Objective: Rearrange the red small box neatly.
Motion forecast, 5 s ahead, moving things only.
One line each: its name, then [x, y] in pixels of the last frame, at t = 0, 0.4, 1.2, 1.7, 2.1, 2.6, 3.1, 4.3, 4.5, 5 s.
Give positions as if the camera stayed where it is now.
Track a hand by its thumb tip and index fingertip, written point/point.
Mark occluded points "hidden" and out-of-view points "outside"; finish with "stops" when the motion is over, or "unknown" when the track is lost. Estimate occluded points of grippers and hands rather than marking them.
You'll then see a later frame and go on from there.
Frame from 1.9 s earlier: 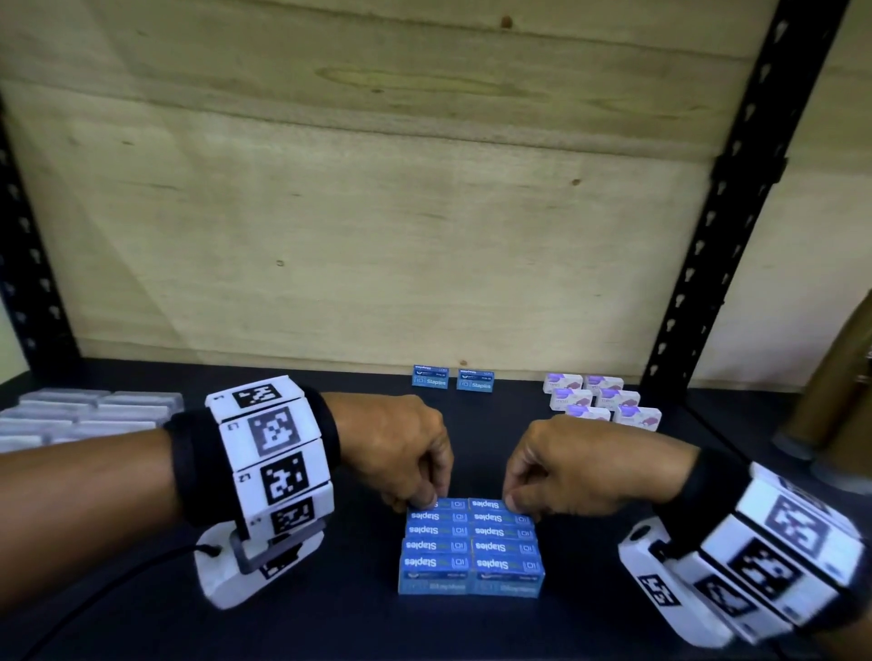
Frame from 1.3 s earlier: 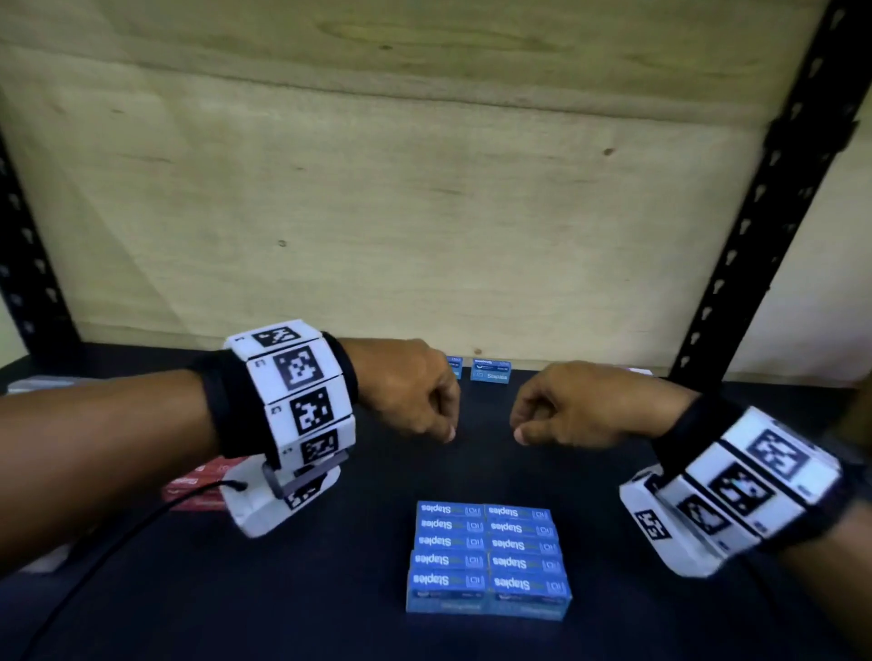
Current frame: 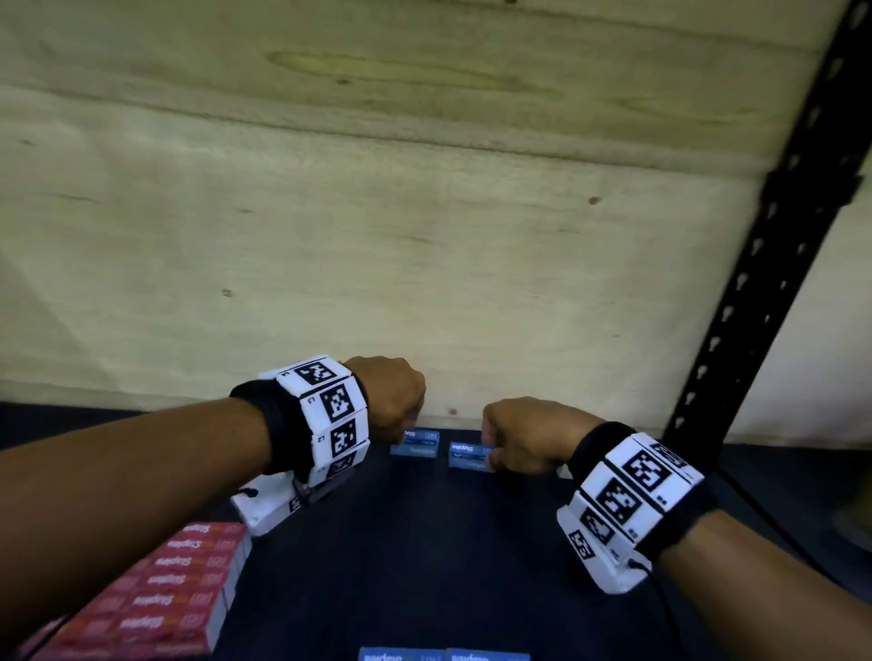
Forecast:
blue staples box: [402, 654] [402, 654] [402, 654] [402, 654] [402, 654] outside [377, 588] hidden hidden hidden
blue staples box: [488, 656] [488, 656] [488, 656] [488, 656] [488, 656] outside [451, 584] hidden hidden hidden
blue staples box: [417, 443] [407, 553] [378, 660] [409, 643] [419, 658] [399, 660] [375, 583] hidden hidden hidden
blue staples box: [471, 457] [482, 547] [508, 653] [481, 640] [472, 653] outside [445, 583] hidden hidden hidden
block of blue staples boxes: outside outside outside outside outside outside [410, 651] outside stops
left hand: [400, 436]/[405, 425] [400, 535]/[406, 516] [377, 627]/[390, 623] [399, 626]/[415, 626] outside/[413, 601] outside/[397, 647] outside/[360, 590] [590, 549]/[578, 487] [608, 510]/[592, 459] [605, 502]/[600, 467]
right hand: [487, 458]/[491, 451] [496, 546]/[500, 530] [532, 628]/[522, 647] [502, 626]/[498, 639] outside/[495, 623] outside outside/[460, 578] [684, 513]/[684, 491] [682, 512]/[679, 472] [683, 504]/[672, 475]

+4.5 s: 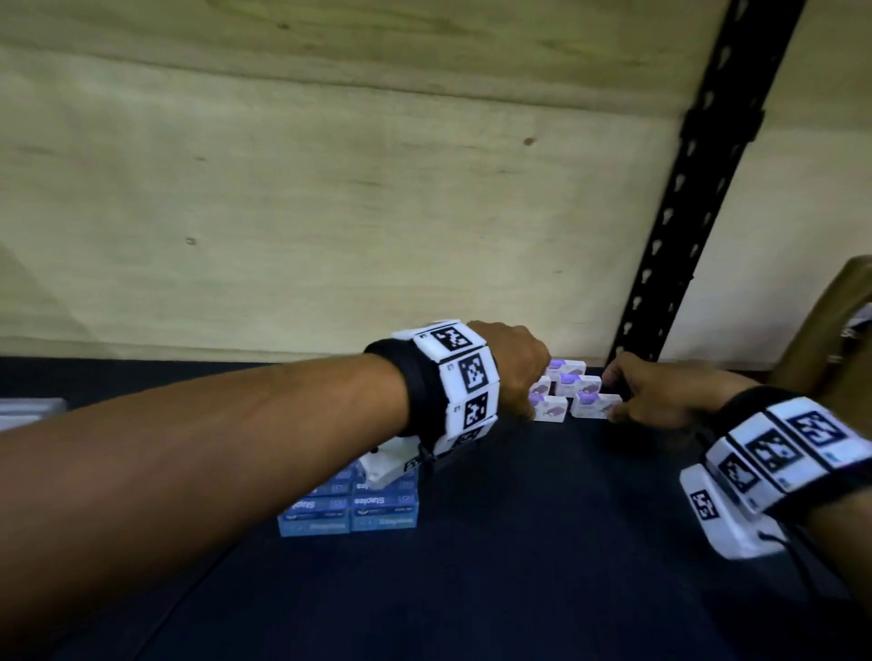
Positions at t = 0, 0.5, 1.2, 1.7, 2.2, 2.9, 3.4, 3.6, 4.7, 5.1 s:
small white and purple box: [549, 409] [551, 409] [553, 480] [583, 510] [585, 509] [586, 508] [584, 508] [579, 508] [567, 510] [567, 510]
small white and purple box: [595, 406] [598, 405] [610, 455] [635, 508] stops
left hand: [538, 413]/[530, 375] [541, 411]/[540, 385] [536, 468]/[528, 452] [567, 505]/[560, 462] [567, 507]/[563, 462] [570, 508]/[567, 462] [576, 520]/[558, 471] [569, 517]/[556, 479] [577, 479]/[533, 453] [522, 379]/[512, 356]
right hand: [607, 417]/[608, 386] [611, 412]/[604, 390] [619, 457]/[621, 450] [647, 512]/[646, 498] [642, 513]/[643, 500] [635, 514]/[639, 501] [633, 521]/[631, 501] [627, 517]/[631, 501] [600, 453]/[604, 435] [595, 387]/[589, 370]

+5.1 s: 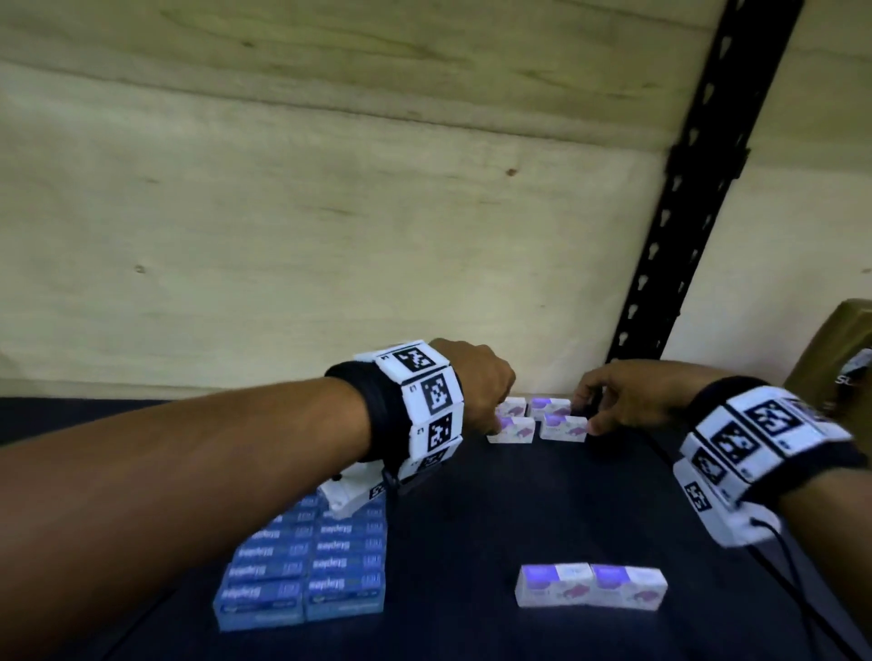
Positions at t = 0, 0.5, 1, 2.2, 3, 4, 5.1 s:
small white and purple box: [553, 585] [553, 585] [553, 585] [556, 578] [566, 581] [574, 576] [556, 577]
small white and purple box: [512, 429] [512, 431] [516, 456] [533, 555] [562, 560] [571, 557] hidden
small white and purple box: [563, 428] [560, 427] [573, 450] [624, 558] [615, 553] [618, 557] hidden
left hand: [505, 425]/[494, 397] [506, 426]/[491, 405] [506, 445]/[503, 432] [535, 621]/[529, 556] [562, 611]/[545, 570] [583, 621]/[536, 575] [499, 407]/[482, 389]
right hand: [582, 431]/[575, 412] [571, 432]/[566, 422] [584, 452]/[585, 445] [672, 551]/[637, 556] [634, 599]/[606, 553] [617, 628]/[608, 563] [560, 412]/[552, 400]

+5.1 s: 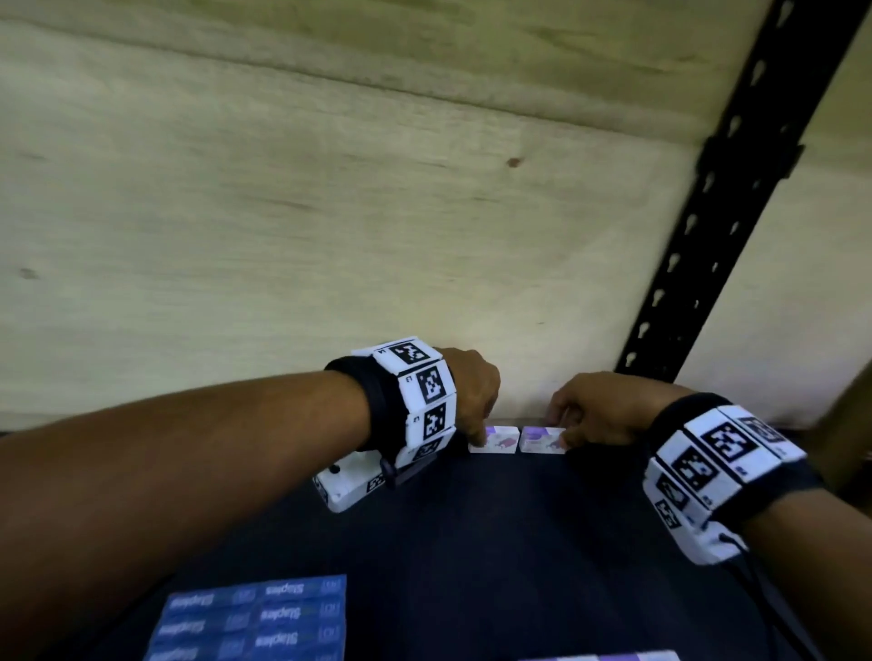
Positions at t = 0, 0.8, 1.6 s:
small white and purple box: [496, 440] [494, 555] outside
small white and purple box: [544, 440] [599, 557] [654, 660]
left hand: [488, 441]/[469, 416] [483, 531]/[480, 520] [514, 621]/[517, 633]
right hand: [557, 444]/[547, 428] [615, 552]/[605, 537] [688, 646]/[660, 655]

